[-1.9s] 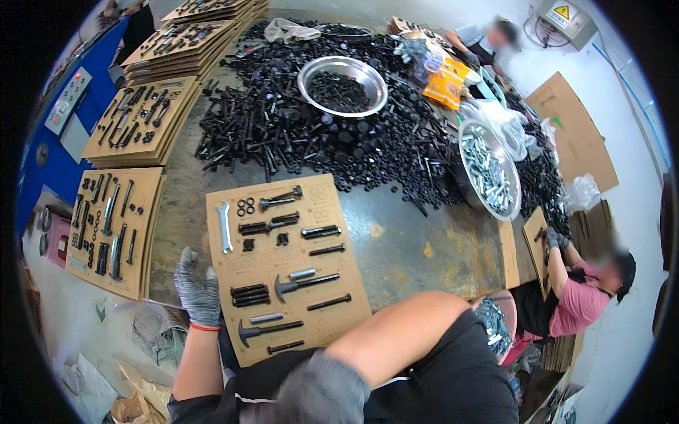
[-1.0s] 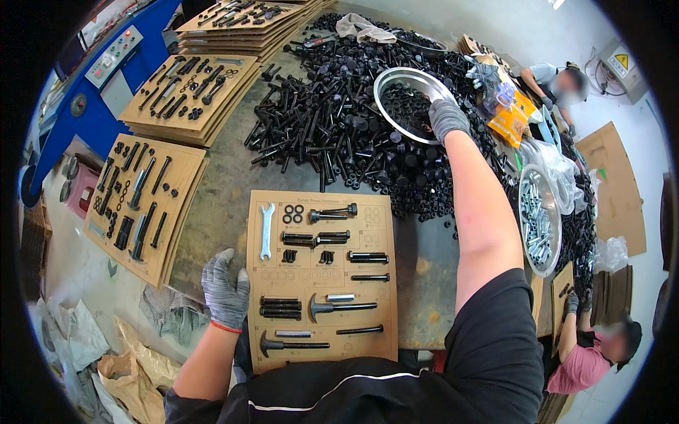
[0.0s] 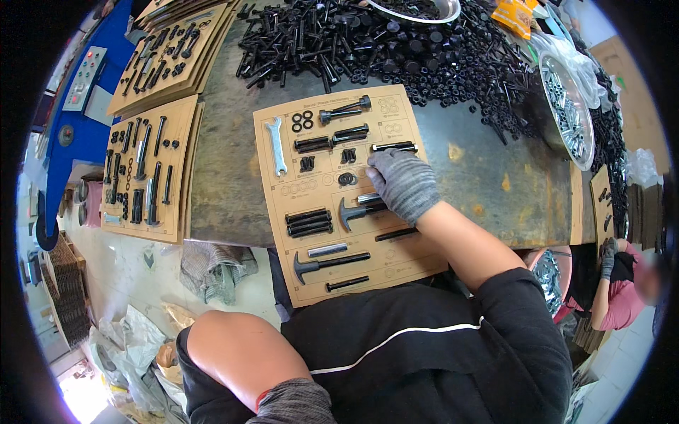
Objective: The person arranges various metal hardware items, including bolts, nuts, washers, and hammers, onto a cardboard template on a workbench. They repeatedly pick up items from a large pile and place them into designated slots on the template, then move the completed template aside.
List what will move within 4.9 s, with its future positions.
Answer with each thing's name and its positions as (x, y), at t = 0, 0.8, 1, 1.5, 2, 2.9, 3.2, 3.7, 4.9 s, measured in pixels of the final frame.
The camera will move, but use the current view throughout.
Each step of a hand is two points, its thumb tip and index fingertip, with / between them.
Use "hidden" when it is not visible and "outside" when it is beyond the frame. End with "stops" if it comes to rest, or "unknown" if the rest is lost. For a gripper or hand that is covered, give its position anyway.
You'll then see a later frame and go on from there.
cardboard template with hardware: (346, 195) (346, 195) (346, 195) (346, 195) (346, 195) (340, 191) (328, 193) (333, 187) (333, 187)
bunch of flat washers: (347, 179) (344, 177) (343, 178) (342, 178) (345, 175) (331, 178) stops
left hand: outside (329, 208)/(325, 180) (350, 202)/(342, 173) (346, 203)/(336, 174) (334, 210)/(321, 183) (264, 198)/(252, 179) (239, 196)/(222, 182) (239, 189)/(224, 178) (453, 160)/(440, 152)
right hand: (366, 169)/(372, 163) (361, 200)/(363, 177) (364, 196)/(366, 172) (364, 198)/(357, 171) (376, 196)/(373, 172) (409, 187)/(419, 162) (415, 148)/(421, 134) (429, 108)/(432, 97) (462, 160)/(463, 156)

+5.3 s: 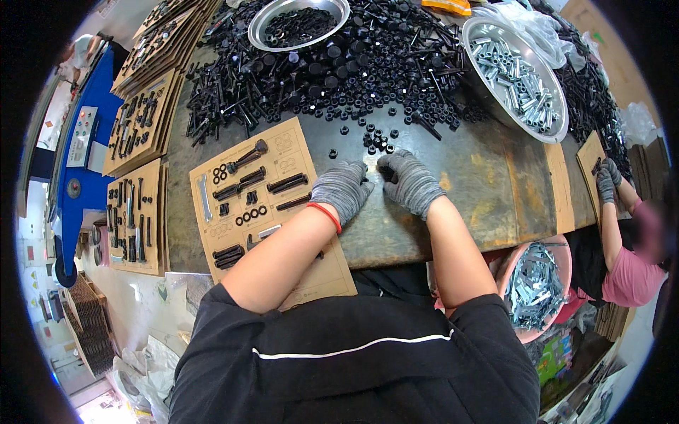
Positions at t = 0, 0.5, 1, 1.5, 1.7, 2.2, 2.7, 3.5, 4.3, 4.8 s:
cluster of four black nuts: (382, 170) (377, 174) (375, 175) (289, 140) (286, 140) stops
set of four black nuts: hidden hidden hidden hidden hidden hidden hidden (207, 213) (220, 228) (220, 228)
left hand: (371, 185)/(355, 176) (368, 182)/(362, 167) (359, 174)/(351, 165) (286, 151)/(280, 136) (289, 150)/(279, 125) (358, 160)/(352, 147) (358, 147)/(351, 146) (221, 218)/(215, 208) (219, 239)/(211, 227) (204, 235)/(200, 231)
right hand: (389, 181)/(382, 166) (382, 186)/(384, 167) (384, 187)/(390, 175) (302, 148)/(304, 136) (303, 145)/(301, 128) (390, 157)/(397, 147) (391, 147)/(395, 136) (358, 172)/(360, 164) (250, 214)/(250, 201) (399, 152)/(404, 142)

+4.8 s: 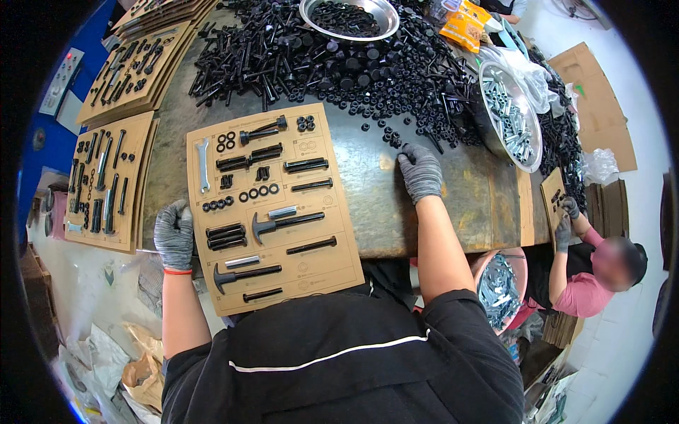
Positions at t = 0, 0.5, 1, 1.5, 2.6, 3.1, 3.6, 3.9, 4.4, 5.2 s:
pair of black nuts: hidden (409, 157) (387, 157) (307, 146) stops
three large black nuts: hidden hidden hidden hidden (400, 141) (407, 151) (404, 149) (392, 151) (336, 203) (294, 276)
right hand: (402, 158)/(407, 150) (411, 151)/(414, 149) (386, 161)/(387, 151) (320, 146)/(317, 133) (391, 148)/(396, 134) (400, 144)/(405, 143) (397, 150)/(403, 141) (394, 156)/(398, 145) (345, 199)/(343, 190) (309, 271)/(306, 261)

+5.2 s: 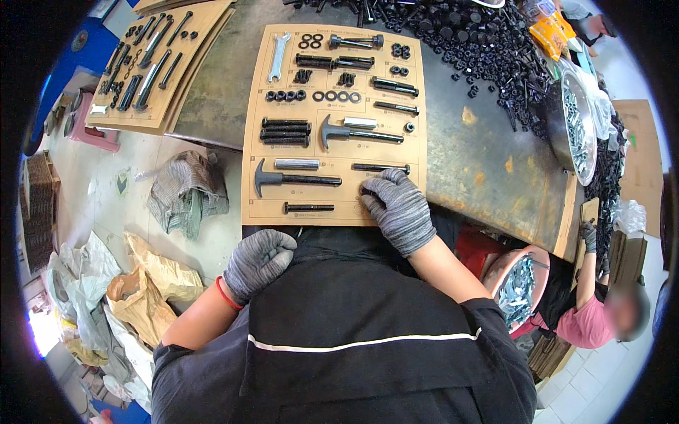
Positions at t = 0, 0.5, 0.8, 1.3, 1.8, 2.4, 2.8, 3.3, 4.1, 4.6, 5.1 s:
cardboard template with hardware: (335, 121) (335, 121) (331, 124) (307, 120) (314, 132) (324, 118) (321, 118) (298, 84) (159, 62) (153, 65) (148, 56)
three large black nuts: (367, 189) (362, 208) (266, 199) (266, 199) (266, 199) (266, 199) (266, 199) (266, 199) (266, 199) (266, 199) hidden
left hand: (287, 255)/(289, 245) (319, 229)/(325, 237) (303, 216)/(314, 224) (264, 213)/(277, 214) (268, 244)/(276, 228) (211, 177)/(223, 175) (264, 188)/(271, 168) (220, 165)/(235, 137) (100, 118)/(112, 105) (109, 113)/(116, 109) (137, 164)/(140, 164)
right hand: (367, 198)/(367, 186) (359, 216)/(362, 202) (424, 151)/(431, 137) (414, 72)/(422, 70) (435, 124)/(445, 123) (443, 118)/(447, 119) (403, 57)/(404, 56) (416, 16)/(416, 18) outside outside (323, 76)/(325, 62)

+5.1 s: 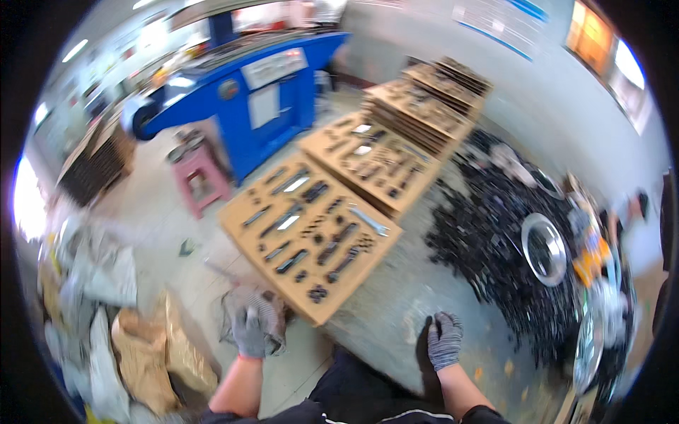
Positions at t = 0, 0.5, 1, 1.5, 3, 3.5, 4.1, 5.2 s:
cardboard template with hardware: hidden outside outside outside (458, 381) (446, 358) stops
black bolt: hidden hidden hidden hidden (542, 362) (535, 353) (556, 343) (486, 306)
left hand: (251, 309)/(253, 310) (412, 393)/(407, 391) (453, 420)/(451, 418) outside (388, 393)/(386, 391) (387, 318)/(379, 319) (384, 315)/(375, 318) (457, 306)/(452, 293)
right hand: (428, 324)/(431, 313) (494, 417)/(504, 411) outside outside outside (527, 356)/(533, 352) (549, 343)/(554, 341) (489, 310)/(490, 296)

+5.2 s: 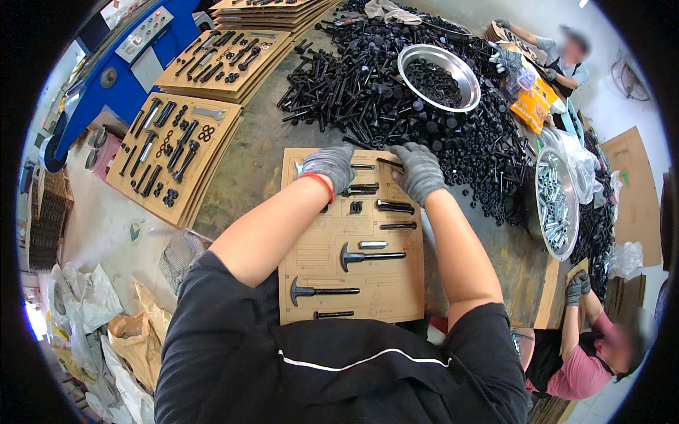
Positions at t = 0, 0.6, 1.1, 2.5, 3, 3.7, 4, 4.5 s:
black bolt: (389, 163) (362, 164) (362, 165) (362, 165) (362, 165) (362, 165) (362, 165) hidden
bunch of flat washers: hidden hidden (441, 91) (347, 234) (344, 224) stops
left hand: (349, 170)/(342, 157) (346, 174)/(340, 154) (272, 198)/(264, 187) (330, 253)/(334, 232) (334, 247)/(334, 222) (299, 221)/(290, 196) (298, 217)/(290, 196) (292, 214)/(285, 196)
right hand: (399, 169)/(397, 152) (381, 168)/(379, 156) (435, 95)/(434, 87) (362, 227)/(365, 218) (348, 246)/(350, 223) (340, 231)/(344, 209) (305, 208)/(314, 185) (328, 175)/(331, 153)

